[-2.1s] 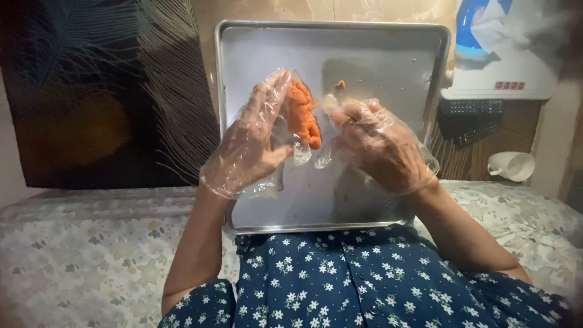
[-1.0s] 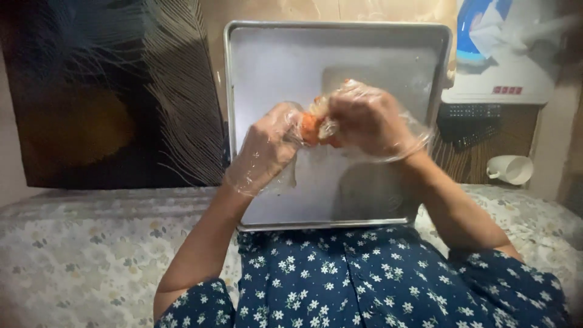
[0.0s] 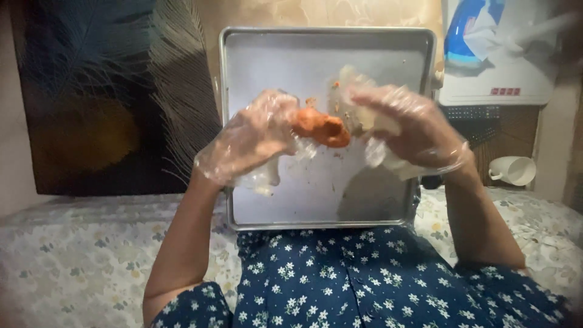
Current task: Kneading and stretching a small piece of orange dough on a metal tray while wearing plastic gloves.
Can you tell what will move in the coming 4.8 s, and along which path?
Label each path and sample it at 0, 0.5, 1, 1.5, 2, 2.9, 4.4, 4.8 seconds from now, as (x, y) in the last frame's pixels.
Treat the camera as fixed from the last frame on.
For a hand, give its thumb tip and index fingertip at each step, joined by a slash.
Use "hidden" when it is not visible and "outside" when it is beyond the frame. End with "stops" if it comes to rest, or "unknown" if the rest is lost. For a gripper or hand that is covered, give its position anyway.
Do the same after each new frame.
orange dough: (319, 127) (321, 116) (321, 135) (316, 139) (329, 117) (319, 125) (320, 119) (324, 134)
left hand: (303, 144)/(299, 110) (320, 115)/(314, 111) (310, 138)/(311, 120) (312, 163)/(307, 136) (314, 121)/(310, 122) (308, 123)/(313, 115) (300, 125)/(306, 118) (309, 133)/(312, 123)
right hand: (366, 130)/(343, 95) (332, 120)/(321, 108) (363, 130)/(327, 117) (336, 142)/(321, 128) (349, 114)/(336, 107) (324, 122)/(318, 109) (351, 135)/(329, 102) (348, 139)/(320, 111)

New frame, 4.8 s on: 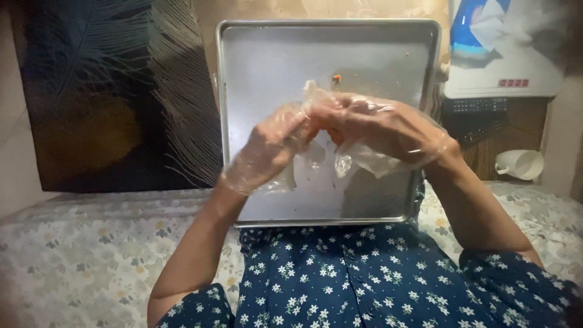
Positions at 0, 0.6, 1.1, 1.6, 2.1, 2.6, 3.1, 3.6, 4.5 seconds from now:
orange dough: (326, 130) (327, 130) (328, 130) (313, 137) (335, 132) (331, 127) (328, 122) (321, 122) (323, 133)
left hand: (311, 130)/(314, 119) (319, 121)/(313, 105) (305, 133)/(310, 118) (316, 147)/(314, 127) (318, 140)/(314, 127) (319, 124)/(311, 110) (312, 150)/(309, 111) (319, 127)/(314, 103) (312, 142)/(315, 133)
right hand: (351, 135)/(322, 107) (321, 112)/(320, 107) (359, 135)/(339, 89) (317, 132)/(315, 130) (366, 124)/(355, 93) (327, 127)/(323, 107) (360, 139)/(334, 95) (329, 117)/(322, 103) (345, 135)/(324, 126)

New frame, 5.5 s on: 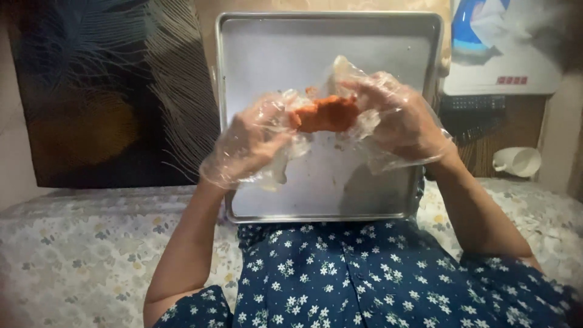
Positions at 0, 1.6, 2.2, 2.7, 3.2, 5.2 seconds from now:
orange dough: (324, 115) (318, 135) (335, 118) (327, 169) (326, 137) (325, 96)
metal baking tray: (326, 118) (326, 118) (326, 118) (326, 118) (322, 98) (316, 94)
left hand: (307, 142)/(304, 107) (307, 141)/(304, 135) (300, 117)/(300, 92) (288, 179)/(311, 174) (305, 147)/(312, 139) (302, 105)/(280, 81)
right hand: (355, 133)/(344, 89) (342, 131)/(322, 124) (364, 124)/(356, 98) (353, 178)/(330, 174) (342, 151)/(336, 140) (342, 98)/(349, 65)

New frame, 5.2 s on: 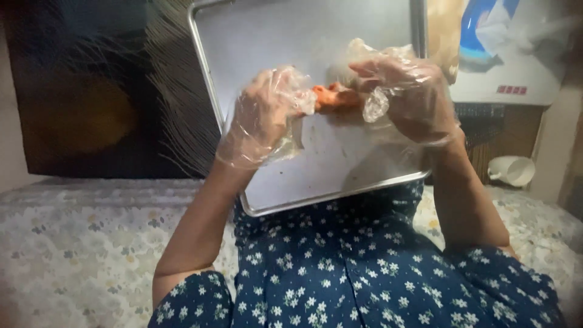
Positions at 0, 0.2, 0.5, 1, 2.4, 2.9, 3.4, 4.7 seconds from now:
orange dough: (332, 98) (330, 92) (328, 104) (344, 98) (349, 135) (348, 113) (350, 110) (344, 127)
metal baking tray: (321, 96) (321, 96) (321, 96) (321, 96) (333, 127) (338, 119) stops
left hand: (307, 106)/(286, 80) (278, 94)/(278, 85) (315, 122)/(325, 94) (299, 102)/(320, 93) (318, 126)/(324, 111) (316, 93)/(328, 87) (319, 107)/(324, 101) (315, 129)/(317, 123)
right hand: (349, 102)/(358, 68) (357, 112)/(350, 76) (353, 97)/(334, 81) outside (439, 17)/(430, 3) (448, 27)/(447, 20) (438, 63)/(424, 39) (380, 131)/(357, 107)

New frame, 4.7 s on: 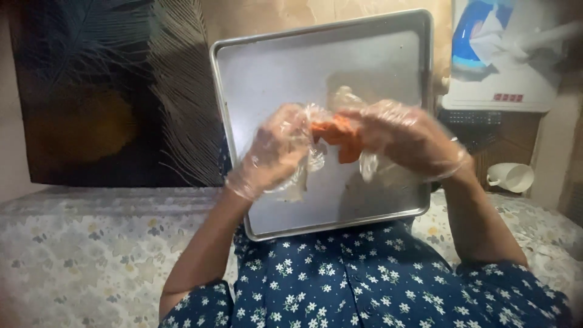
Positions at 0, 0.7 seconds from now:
orange dough: (339, 135) (328, 123)
left hand: (310, 136)/(312, 130) (313, 138)/(322, 114)
right hand: (375, 139)/(351, 116) (337, 122)/(326, 123)

